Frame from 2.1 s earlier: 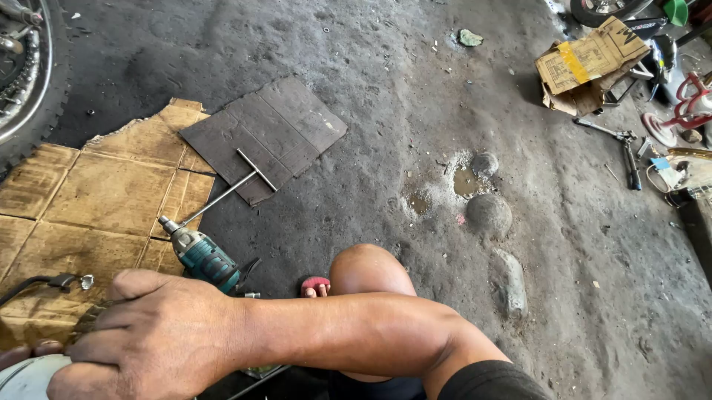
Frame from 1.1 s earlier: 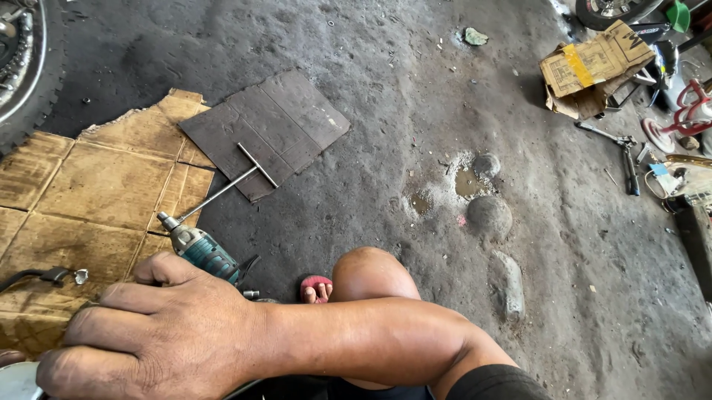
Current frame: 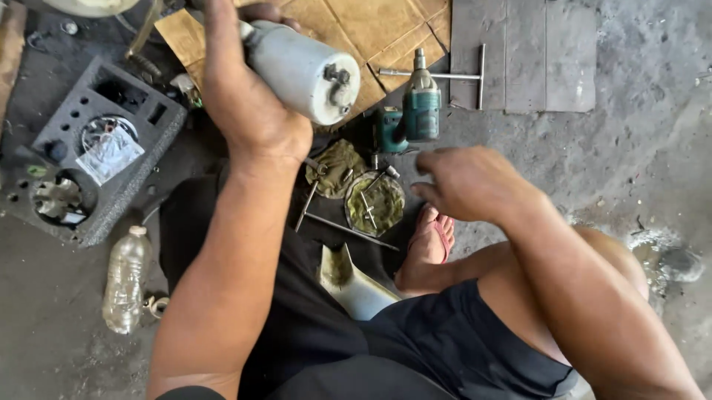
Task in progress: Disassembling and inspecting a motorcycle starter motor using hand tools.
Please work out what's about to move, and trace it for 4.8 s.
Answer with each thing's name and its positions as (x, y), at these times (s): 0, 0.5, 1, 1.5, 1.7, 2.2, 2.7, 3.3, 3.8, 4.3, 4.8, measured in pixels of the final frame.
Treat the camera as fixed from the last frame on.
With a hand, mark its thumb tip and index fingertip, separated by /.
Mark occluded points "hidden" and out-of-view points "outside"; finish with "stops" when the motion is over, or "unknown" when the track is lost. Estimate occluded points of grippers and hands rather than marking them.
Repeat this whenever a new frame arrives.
silver cylindrical starter motor: (296, 69) (324, 115) (343, 102) (369, 109) (369, 110) (324, 80) (360, 100) (342, 113) (344, 110) (346, 106) (348, 103)
long thin through-bolt: hidden hidden hidden hidden hidden (389, 122) (406, 136) hidden hidden hidden (411, 135)
left hand: outside/(259, 13) (232, 34)/(280, 51) (265, 19)/(313, 44) (311, 13)/(349, 41) (321, 16)/(356, 43) outside/(299, 15) (298, 8)/(337, 37) (338, 65)/(325, 60) unknown
right hand: (412, 187)/(423, 170) (395, 144)/(379, 166) (388, 149)/(394, 128) (406, 146)/(415, 144) (407, 153)/(417, 150) (418, 155)/(423, 143) (412, 143)/(413, 135) (408, 156)/(411, 154) (382, 159)/(381, 137) (408, 157)/(407, 128) (419, 147)/(430, 134)

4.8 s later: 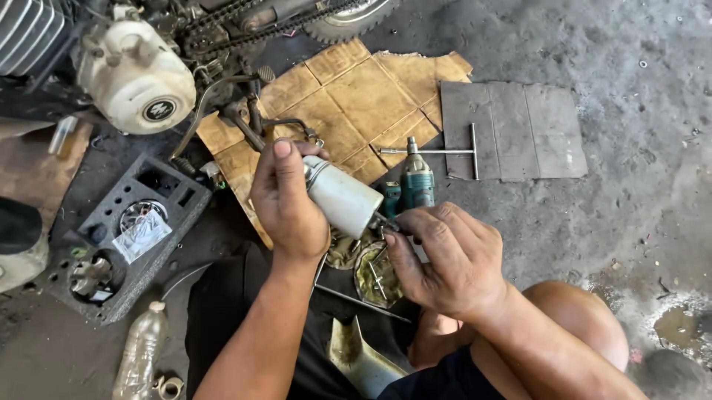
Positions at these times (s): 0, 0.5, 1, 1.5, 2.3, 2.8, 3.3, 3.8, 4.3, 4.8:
silver cylindrical starter motor: (337, 197) (350, 199) (353, 202) (352, 205) (350, 206) (342, 198) (341, 197) (338, 195) (336, 193) (346, 198)
long thin through-bolt: (386, 223) (392, 221) (389, 230) (387, 239) (386, 230) (386, 224) (382, 221) (383, 223) stops
left hand: (282, 146)/(314, 154) (296, 149)/(325, 162) (300, 151)/(330, 164) (295, 156)/(326, 166) (290, 158)/(324, 164) (278, 149)/(312, 159) (279, 149)/(312, 157) (276, 147)/(310, 155) (275, 145)/(310, 153) (288, 150)/(321, 159)

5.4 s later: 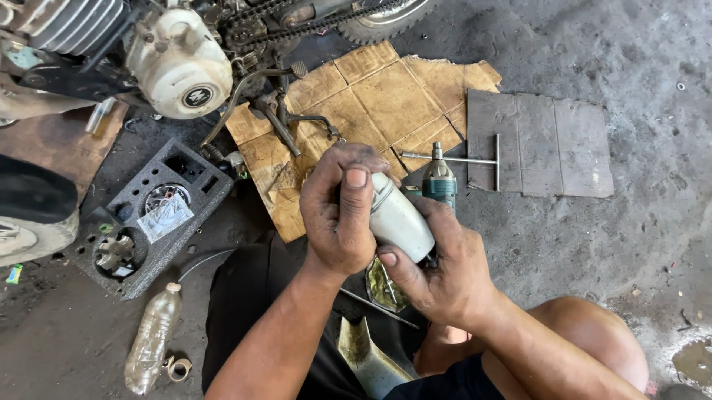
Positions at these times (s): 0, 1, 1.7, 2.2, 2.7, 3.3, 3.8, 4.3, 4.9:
silver cylindrical starter motor: (395, 217) (391, 225) (400, 206) (383, 198) (394, 191) (362, 190) (363, 190) (367, 193) (387, 201)
left hand: (357, 174)/(379, 174) (356, 197)/(371, 176) (348, 155)/(381, 148) (335, 139)/(354, 144) (349, 142)/(380, 132) (321, 126)/(342, 127) (326, 131)/(347, 131) (335, 136)/(354, 138) (356, 145)/(375, 148)
right hand: (387, 257)/(411, 201) (382, 267)/(408, 211) (400, 250)/(425, 202) (383, 238)/(405, 202) (397, 233)/(420, 190) (369, 237)/(391, 173) (362, 238)/(386, 170) (362, 240)/(388, 174) (378, 247)/(415, 184)

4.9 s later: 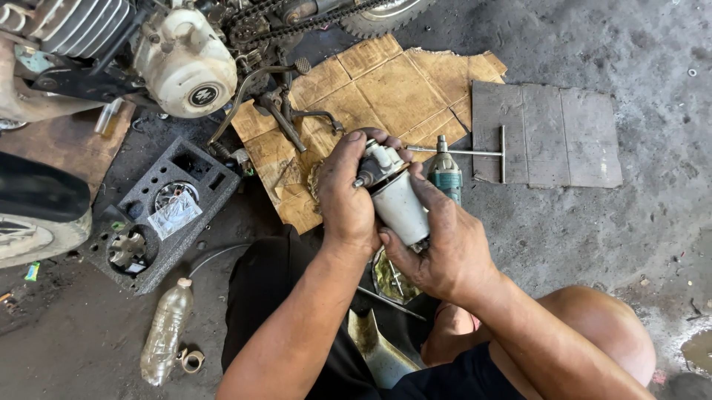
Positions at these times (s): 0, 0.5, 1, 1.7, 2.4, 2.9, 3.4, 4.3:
silver cylindrical starter motor: (394, 196) (384, 187) (367, 174) (363, 170) (345, 155) (367, 167) (372, 177) (372, 168)
left hand: (362, 140)/(381, 142) (347, 140)/(365, 141) (325, 131)/(345, 124) (309, 126)/(327, 122) (293, 122)/(307, 119) (316, 126)/(335, 122) (324, 134)/(342, 131) (319, 129)/(335, 124)
right hand: (385, 241)/(421, 178) (377, 241)/(414, 165) (399, 214)/(403, 209) (403, 207)/(409, 193) (395, 177)/(400, 170) (381, 208)/(404, 155) (375, 228)/(407, 163) (426, 204)/(426, 202)

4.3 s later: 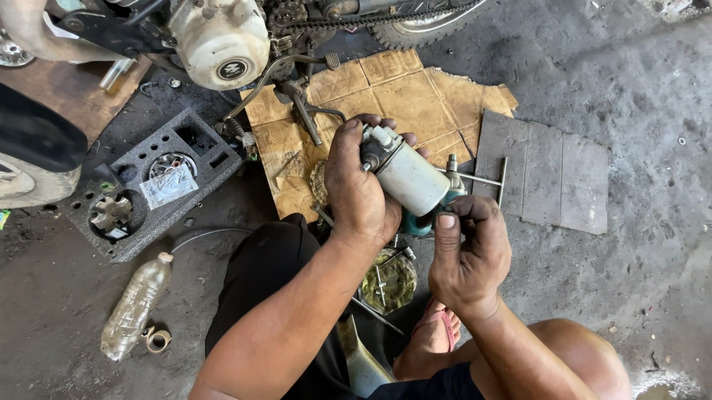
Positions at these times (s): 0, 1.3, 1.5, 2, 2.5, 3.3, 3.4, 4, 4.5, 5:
silver cylindrical starter motor: (404, 171) (408, 176) (397, 167) (407, 183) (409, 197) (401, 184) (400, 187) (404, 180) stops
long thin through-bolt: hidden (448, 210) (445, 209) (430, 244) (420, 255) (419, 242) (420, 245) hidden hidden hidden
left hand: (360, 124)/(376, 122) (364, 125)/(383, 123) (358, 121)/(375, 119) (384, 118)/(406, 125) (387, 119)/(411, 132) (379, 120)/(397, 129) (376, 116)/(395, 128) (375, 113)/(398, 123) (363, 110)/(388, 116) (361, 110)/(386, 116)
right hand: (455, 214)/(453, 213) (442, 209)/(457, 211) (444, 216)/(460, 218) (400, 226)/(431, 192) (390, 242)/(433, 198) (392, 229)/(417, 202) (390, 235)/(422, 196) (415, 234)/(428, 237) (425, 230)/(432, 242) (430, 228)/(431, 246)

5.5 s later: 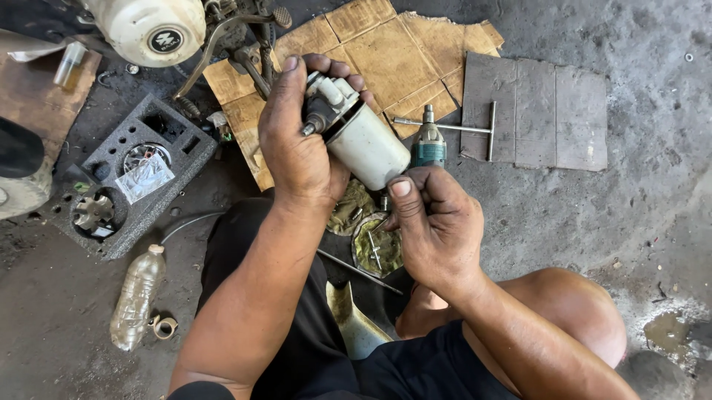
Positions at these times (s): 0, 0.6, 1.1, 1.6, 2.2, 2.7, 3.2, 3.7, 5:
silver cylindrical starter motor: (358, 133) (356, 134) (369, 138) (370, 138) (373, 139) (377, 145) (384, 150) (358, 137) (234, 153)
left hand: (293, 63)/(324, 68) (292, 74)/(317, 72) (291, 78)/(321, 74) (297, 76)/(326, 75) (307, 80)/(333, 78) (308, 82)/(340, 85) (323, 86)/(356, 88) (311, 84)/(334, 80) (182, 107)/(206, 109)
right hand: (397, 179)/(400, 203) (402, 183)/(416, 162) (424, 177)/(429, 171) (424, 181)/(433, 169) (426, 175)/(436, 172) (388, 201)/(427, 141) (390, 206)/(435, 145) (384, 187)/(403, 173) (244, 199)/(269, 171)

